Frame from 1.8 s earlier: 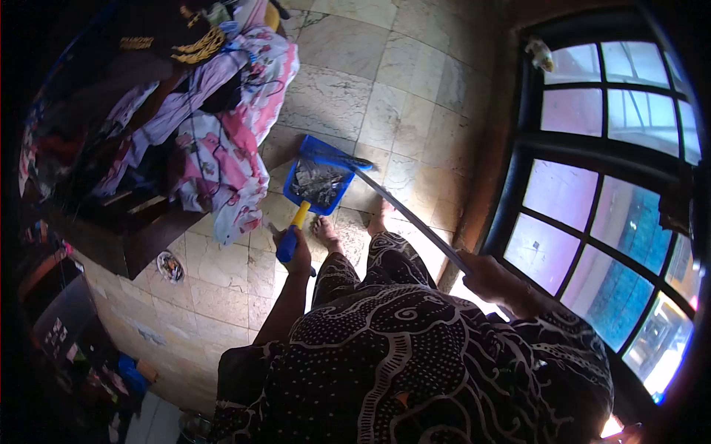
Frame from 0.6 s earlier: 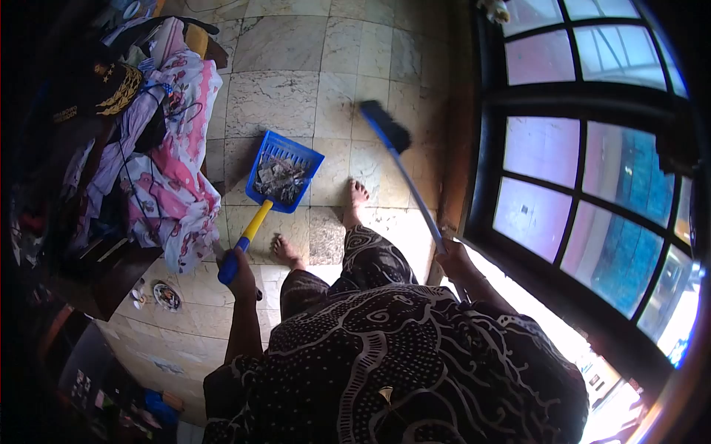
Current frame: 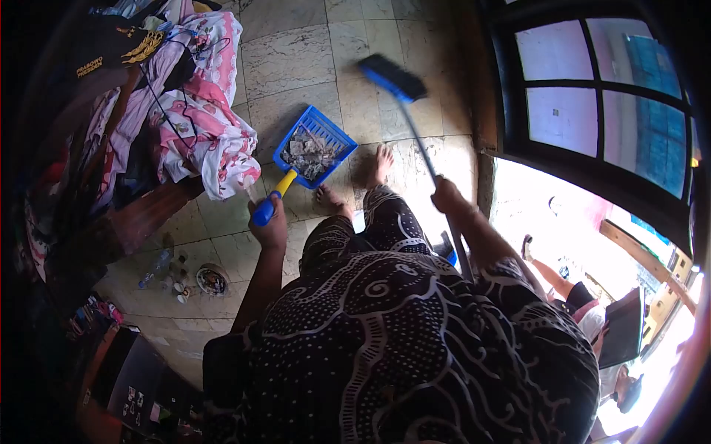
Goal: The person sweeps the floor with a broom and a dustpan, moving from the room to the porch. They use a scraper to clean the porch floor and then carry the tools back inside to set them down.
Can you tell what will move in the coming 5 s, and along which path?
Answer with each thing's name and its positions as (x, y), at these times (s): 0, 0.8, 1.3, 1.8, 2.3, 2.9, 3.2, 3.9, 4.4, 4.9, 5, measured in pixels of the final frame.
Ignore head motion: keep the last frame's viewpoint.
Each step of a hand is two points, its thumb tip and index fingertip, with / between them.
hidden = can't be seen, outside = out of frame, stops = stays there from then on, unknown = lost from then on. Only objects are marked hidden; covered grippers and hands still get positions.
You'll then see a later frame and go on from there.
blue dustpan with yellow and blue handle: (308, 157) (318, 183) (311, 189) (293, 223) (300, 225) (301, 234) (285, 250) (278, 262) (269, 258) (268, 255) (264, 260)
blue broom with short black bristles: (417, 135) (462, 208) (430, 232) (353, 269) (412, 261) (433, 250) (415, 223) (423, 261) (314, 313) (347, 290) (325, 300)
metal scraper with dark handle: (252, 210) (246, 210) (242, 207) (249, 230) (262, 230) (237, 257) (226, 286) (229, 282) (232, 268) (224, 272) (221, 281)
left hand: (275, 192)/(268, 198) (269, 220)/(258, 217) (261, 218)/(251, 214) (262, 243)/(252, 240) (276, 240)/(264, 237) (256, 267)/(245, 263) (245, 291)/(236, 287) (246, 290)/(236, 287) (247, 274)/(237, 274) (243, 278)/(235, 276) (245, 291)/(235, 285)
right hand: (436, 189)/(435, 184) (463, 266)/(463, 266) (436, 299)/(433, 297) (352, 319)/(355, 315) (404, 301)/(402, 298) (430, 299)/(433, 293) (407, 247)/(408, 250) (410, 287)/(412, 288) (341, 356)/(343, 352) (362, 327)/(362, 323) (351, 343)/(352, 338)

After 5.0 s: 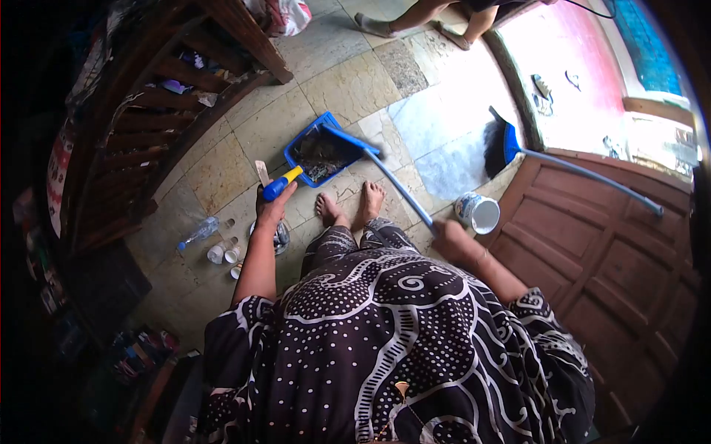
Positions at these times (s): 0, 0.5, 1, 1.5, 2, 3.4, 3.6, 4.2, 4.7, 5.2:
blue dustpan with yellow and blue handle: (315, 157) (311, 160) (306, 162) (306, 162) (308, 160) (308, 164) (301, 168) (296, 189) (286, 204) (287, 237)
blue broom with short black bristles: (396, 183) (438, 151) (418, 166) (413, 162) (412, 160) (426, 157) (444, 122) (363, 174) (353, 170) (411, 179)
metal scraper with dark handle: (263, 176) (243, 192) (234, 201) (232, 196) (242, 184) (254, 210) (255, 230) (292, 253) (284, 280) (272, 296)
left hand: (294, 182)/(281, 185) (263, 187)/(260, 195) (263, 208)/(235, 210) (241, 179)/(247, 194) (261, 177)/(265, 185) (269, 207)/(275, 209) (268, 224)/(277, 227) (276, 223)/(284, 223) (267, 251)/(274, 250) (265, 265)/(268, 266)
right hand: (439, 237)/(437, 232) (468, 204)/(469, 202) (439, 216)/(446, 213) (438, 206)/(426, 197) (437, 201)/(427, 196) (448, 199)/(452, 199) (463, 162)/(466, 161) (409, 196)/(406, 191) (384, 200)/(385, 198) (413, 207)/(418, 206)

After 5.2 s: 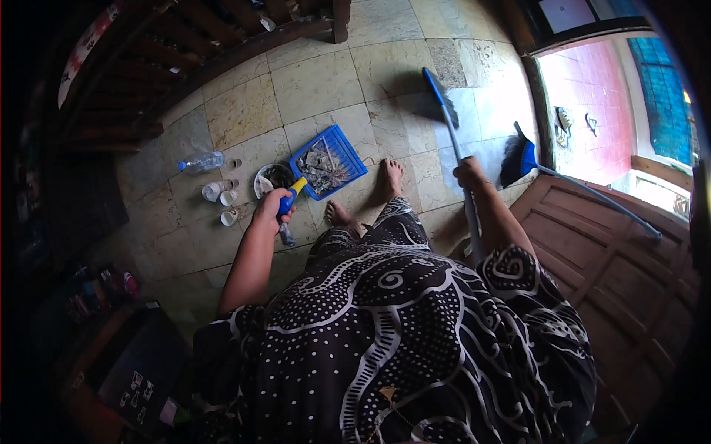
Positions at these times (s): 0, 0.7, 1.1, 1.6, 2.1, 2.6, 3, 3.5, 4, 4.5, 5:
blue dustpan with yellow and blue handle: (321, 168) (314, 157) (323, 148) (324, 156) (328, 155) (331, 164) (339, 170) (362, 155) (401, 122) (392, 110) (389, 112)
blue broom with short black bristles: (455, 145) (462, 224) (395, 205) (435, 226) (422, 235) (448, 216) (403, 195) (548, 127) (525, 125) (507, 123) (498, 124)
metal scraper with dark handle: (284, 230) (264, 157) (279, 148) (279, 151) (276, 150) (272, 187) (287, 188) (289, 195) (349, 205) (359, 175) (327, 141)
left hand: (289, 190)/(289, 194) (282, 167)/(280, 173) (296, 159)/(292, 162) (297, 161)/(294, 166) (292, 160)/(290, 166) (288, 192)/(289, 199) (304, 193)/(306, 199) (301, 192)/(306, 200) (336, 158)/(346, 166) (347, 137)/(360, 144) (342, 126)/(350, 141)
right hand: (452, 173)/(456, 173) (471, 279)/(472, 281) (416, 267)/(419, 265) (448, 278)/(444, 278) (426, 274)/(426, 277) (449, 274)/(451, 271) (435, 260)/(434, 249) (544, 154)/(546, 157) (531, 159)/(531, 156) (521, 167)/(521, 166) (510, 170)/(508, 171)

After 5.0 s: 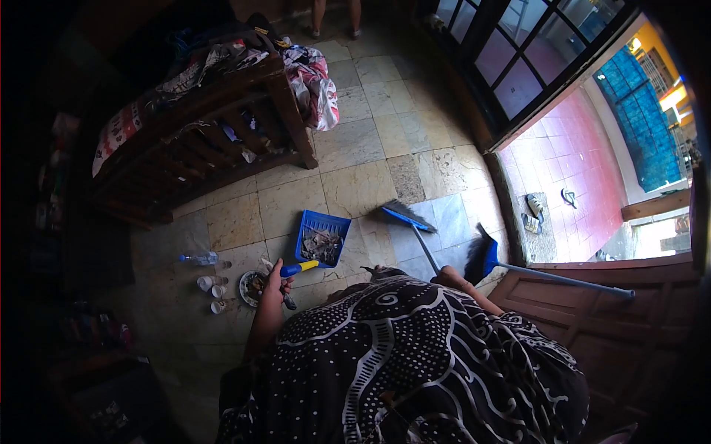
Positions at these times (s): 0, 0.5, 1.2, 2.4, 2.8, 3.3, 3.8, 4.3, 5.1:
blue broom with short black bristles: (422, 243) (423, 242) (428, 240) (424, 231) (425, 229) (438, 230) (443, 226) (466, 202) (483, 209)
metal scraper with dark handle: (270, 268) (272, 265) (277, 273) (301, 296) (300, 294) (304, 299) (302, 298) (297, 301) (294, 305)
left hand: (280, 258)/(287, 268) (288, 262)/(291, 271) (289, 263)/(296, 272) (288, 261)/(295, 272) (289, 269)/(295, 279) (292, 258)/(298, 268) (293, 267)/(298, 276) (288, 269)/(291, 276) (285, 270)/(288, 276)
right hand: (437, 282)/(436, 283) (438, 280)/(438, 281) (445, 276)/(447, 273) (438, 260)/(436, 258) (436, 250)/(441, 247) (448, 192)/(449, 183) (452, 241)/(455, 247) (463, 217)/(466, 221) (507, 153)/(506, 143)

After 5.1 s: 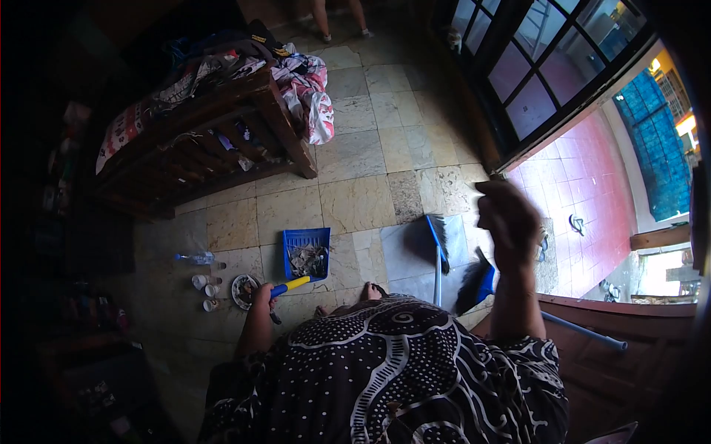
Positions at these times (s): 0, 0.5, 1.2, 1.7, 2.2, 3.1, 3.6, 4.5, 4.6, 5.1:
blue dustpan with yellow and blue handle: (306, 260) (307, 261) (306, 260) (304, 259) (307, 278) (287, 314) (278, 327) (266, 340) (267, 341) (290, 316)
blue broom with short black bristles: (439, 273) (439, 273) (439, 273) (455, 261) (410, 235) (317, 274) (360, 270) (352, 338) (325, 347) (437, 255)
metal scraper with dark handle: (273, 316) (276, 319) (262, 278) (279, 313) (267, 306) (272, 352) (251, 364) (239, 351) (239, 350) (227, 342)
left hand: (268, 282)/(270, 288) (270, 282)/(272, 287) (274, 278)/(277, 285) (275, 282)/(279, 288) (282, 307)/(284, 311) (288, 350)/(289, 354) (265, 366)/(266, 369) (248, 366)/(245, 362) (246, 364)/(245, 362) (237, 354)/(237, 346)
right hand: (480, 208)/(481, 193) outside/(587, 398) (447, 205)/(459, 173) (454, 276)/(457, 278) (426, 259)/(429, 260) (348, 291)/(349, 290) (382, 302)/(383, 300) (388, 375)/(392, 372) (366, 381)/(368, 379) (452, 287)/(452, 281)

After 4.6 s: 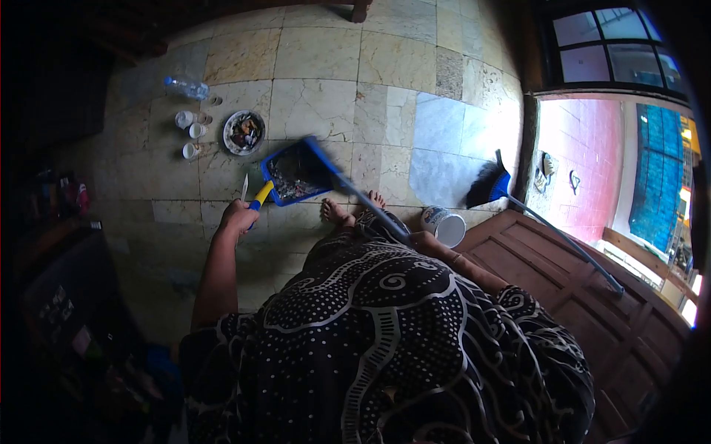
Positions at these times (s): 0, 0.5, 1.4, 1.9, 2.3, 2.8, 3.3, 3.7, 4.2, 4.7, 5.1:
blue dustpan with yellow and blue handle: (291, 178) (334, 144) (423, 78) (511, 69) (575, 108) (613, 149) (627, 162) (633, 167) (629, 185) (630, 210) (629, 222)
blue broom with short black bristles: (361, 198) (514, 125) (472, 95) (552, 167) (574, 187) (587, 200) (596, 215) (602, 221) (608, 231) (597, 240) (599, 252)
metal scraper with dark handle: (244, 191) (236, 172) (349, 50) (467, 19) (561, 63) (610, 110) (629, 132) (636, 142) (633, 165) (634, 190) (636, 203)
left hand: (253, 214)/(249, 211) (250, 191)/(247, 182) (361, 65)/(353, 67) (472, 37)/(464, 34) (561, 75)/(556, 76) (609, 119)/(605, 119) (628, 139)/(625, 138) (635, 149)/(632, 148) (632, 173)/(628, 171) (633, 196)/(630, 194) (634, 207)/(632, 206)
right hand: (413, 247)/(413, 246) (521, 161)/(521, 155) (520, 155)/(513, 147) (552, 205)/(549, 204) (575, 219)/(571, 218) (593, 204)/(589, 203) (604, 210)/(601, 211) (612, 220)/(609, 220) (616, 231)/(616, 230) (605, 242)/(605, 242) (608, 253)/(607, 252)

